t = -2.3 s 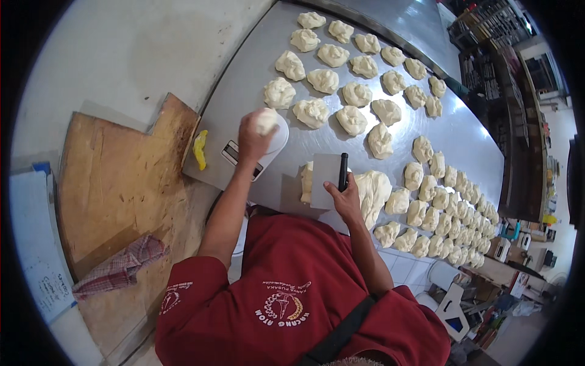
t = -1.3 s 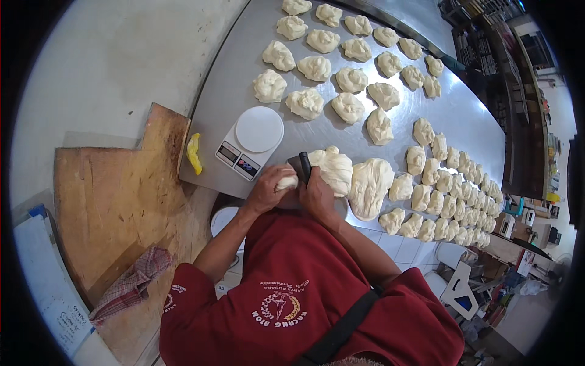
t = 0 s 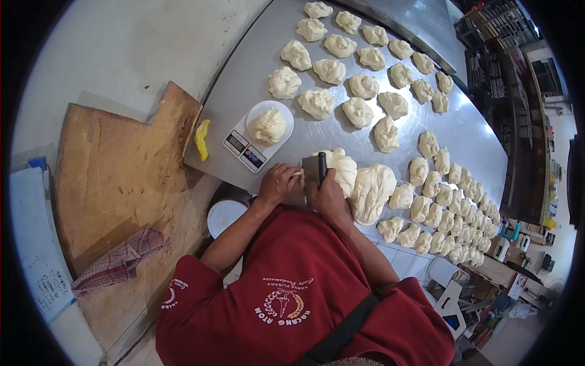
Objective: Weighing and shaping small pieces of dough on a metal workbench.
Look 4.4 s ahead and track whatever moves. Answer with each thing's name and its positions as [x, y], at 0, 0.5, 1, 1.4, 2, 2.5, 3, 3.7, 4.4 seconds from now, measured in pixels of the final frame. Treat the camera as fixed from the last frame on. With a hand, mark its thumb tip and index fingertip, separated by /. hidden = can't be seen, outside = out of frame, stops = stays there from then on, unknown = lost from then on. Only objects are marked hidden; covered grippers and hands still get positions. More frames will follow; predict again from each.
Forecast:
metal dough scraper with black handle: [314, 174] [305, 167] [326, 178] [325, 182] [319, 159] [292, 143] [288, 133] [337, 144] [324, 180]
left hand: [297, 178]/[300, 172] [284, 156]/[288, 148] [295, 173]/[302, 162] [299, 177]/[303, 171] [284, 128]/[286, 122] [282, 131]/[280, 128] [277, 136]/[279, 131] [291, 158]/[291, 153] [306, 173]/[306, 170]
right hand: [315, 186]/[326, 178] [306, 181]/[316, 170] [325, 182]/[329, 176] [325, 185]/[330, 179] [319, 162]/[326, 157] [290, 144]/[295, 142] [283, 136]/[292, 136] [335, 149]/[340, 144] [324, 186]/[334, 181]

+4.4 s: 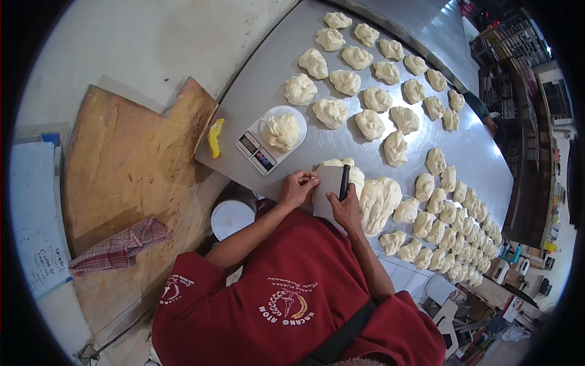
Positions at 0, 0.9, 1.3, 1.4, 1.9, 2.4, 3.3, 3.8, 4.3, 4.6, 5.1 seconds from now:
metal dough scraper with black handle: [331, 188] [326, 185] [327, 186] [328, 187] [336, 182] [354, 164] [379, 191] [351, 188] [332, 176] [328, 170] [330, 176]
small dough portion: [282, 132] [282, 132] [282, 132] [291, 129] [280, 110] outside [311, 10] stops
small dough portion: hidden hidden hidden hidden hidden hidden hidden hidden [317, 187] [312, 182] [280, 130]
left hand: [314, 180]/[314, 177] [260, 133]/[260, 123] [281, 141]/[284, 125] [292, 146]/[292, 128] [279, 112]/[273, 105] [301, 2]/outside [332, 201]/[343, 168] [328, 196]/[334, 167] [313, 196]/[316, 181] [308, 194]/[311, 179] [274, 142]/[281, 115]
right hand: [331, 194]/[341, 190] [327, 191]/[336, 187] [326, 192]/[336, 188] [328, 192]/[337, 188] [334, 185]/[341, 181] [352, 166]/[358, 166] [376, 193]/[384, 191] [349, 199]/[360, 194] [330, 192]/[341, 187] [325, 185]/[336, 180] [329, 186]/[341, 181]

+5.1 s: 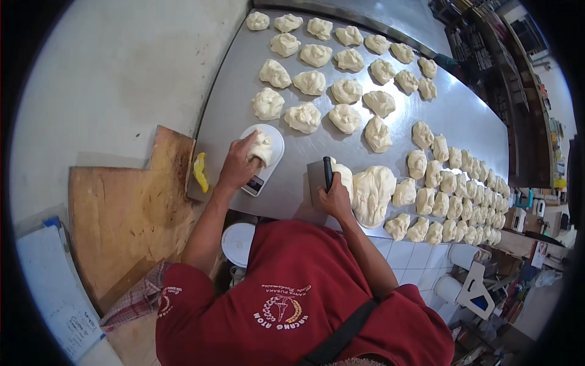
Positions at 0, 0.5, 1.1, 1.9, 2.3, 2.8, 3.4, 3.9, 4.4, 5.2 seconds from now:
metal dough scraper with black handle: [320, 179] [344, 186] [333, 193] [343, 184] [338, 182] [313, 176] [332, 180] [332, 189] [316, 181] [335, 187]
small dough portion: [260, 148] [260, 149] [260, 149] [249, 142] [304, 196] [300, 195] [265, 147] stops
left hand: [257, 163]/[256, 135] [318, 204]/[317, 197] [317, 205]/[316, 198] [261, 143]/[247, 128] [303, 203]/[310, 188] [302, 202]/[309, 188] [287, 166]/[292, 147] [308, 189]/[310, 181] [299, 180]/[303, 173] [309, 188]/[312, 183]
right hand: [322, 189]/[332, 182] [344, 190]/[348, 186] [338, 202]/[345, 192] [344, 190]/[349, 180] [338, 190]/[346, 181] [316, 192]/[323, 182] [332, 186]/[334, 178] [332, 194]/[338, 187] [318, 194]/[326, 184] [336, 193]/[340, 185]

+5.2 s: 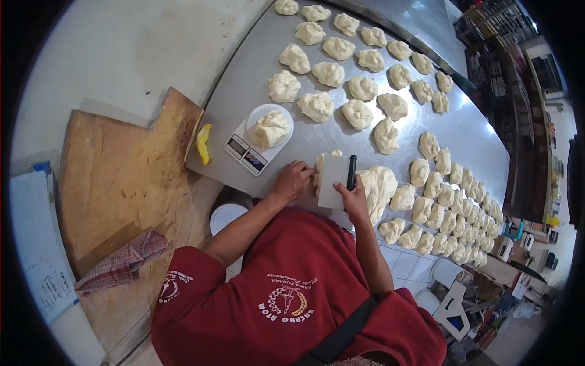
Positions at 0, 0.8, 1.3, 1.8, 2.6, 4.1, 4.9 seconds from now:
metal dough scraper with black handle: [336, 180] [318, 166] [287, 136] [290, 123] [340, 171] [349, 172] [371, 195]
small dough portion: [271, 129] [273, 127] [268, 129] [262, 131] [262, 131] [266, 11] [276, 27]
left hand: [309, 177]/[313, 173] [272, 139]/[268, 130] [267, 128]/[266, 125] [301, 174]/[303, 165] [316, 184]/[317, 179] [275, 16]/[269, 7] [330, 201]/[353, 166]
right hand: [336, 186]/[341, 179] [318, 174]/[328, 167] [288, 141]/[299, 132] [294, 130]/[300, 122] [339, 176]/[345, 169] [349, 176]/[355, 177] [369, 198]/[378, 196]

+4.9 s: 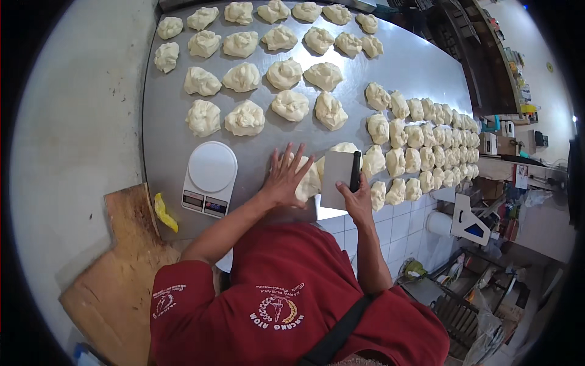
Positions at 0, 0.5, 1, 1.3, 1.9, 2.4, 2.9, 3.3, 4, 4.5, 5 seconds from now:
metal dough scraper with black handle: [340, 178] [312, 174] [293, 173] [289, 172] [298, 174] [314, 182] [307, 178] [323, 171] [285, 178] [289, 178] [314, 173]
small dough portion: hidden [290, 183] [282, 187] [280, 187] [212, 160] [212, 163] [211, 155] [231, 162] [277, 194] [224, 173] [213, 171]
left hand: [304, 200]/[310, 157] [298, 200]/[292, 166] [287, 202]/[282, 178] [281, 200]/[275, 180] [224, 177]/[214, 156] [296, 193]/[293, 188] [228, 162]/[198, 147] [247, 175]/[226, 155] [285, 204]/[285, 185] [239, 180]/[228, 160] [279, 186]/[283, 174]
right hand: [340, 184]/[347, 175] [316, 187]/[324, 177] [298, 190]/[305, 179] [295, 188]/[302, 177] [299, 178]/[303, 170] [316, 187]/[317, 176] [311, 183]/[312, 172] [324, 176]/[324, 166] [294, 192]/[301, 182] [295, 186]/[301, 177] [316, 180]/[317, 170]

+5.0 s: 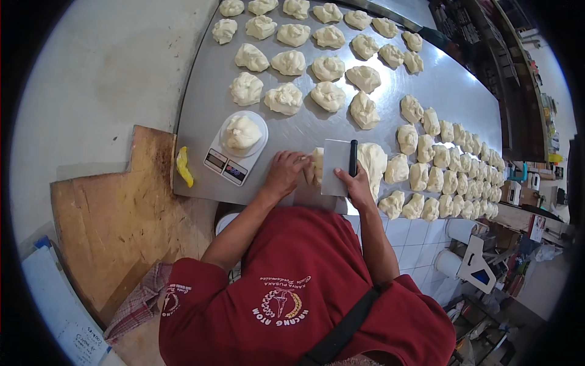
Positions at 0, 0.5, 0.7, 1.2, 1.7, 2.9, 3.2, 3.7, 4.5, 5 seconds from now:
metal dough scraper with black handle: [339, 167] [322, 172] [313, 164] [322, 169] [329, 173] [312, 166] [323, 166] [332, 172] [308, 168] [310, 171]
left hand: [304, 171]/[310, 161] [305, 173]/[304, 170] [301, 169]/[297, 167] [244, 138]/[245, 123] [305, 173]/[308, 165] [278, 159]/[279, 148] [252, 141]/[249, 128] [305, 172]/[307, 165] [297, 171]/[297, 168] [260, 137]/[253, 123]
right hand: [340, 172]/[343, 164] [322, 180]/[332, 174] [316, 177]/[326, 168] [323, 172]/[331, 166] [329, 178]/[336, 172] [312, 171]/[320, 166] [323, 168]/[327, 163] [331, 176]/[337, 170] [313, 180]/[323, 173] [313, 179]/[323, 170]

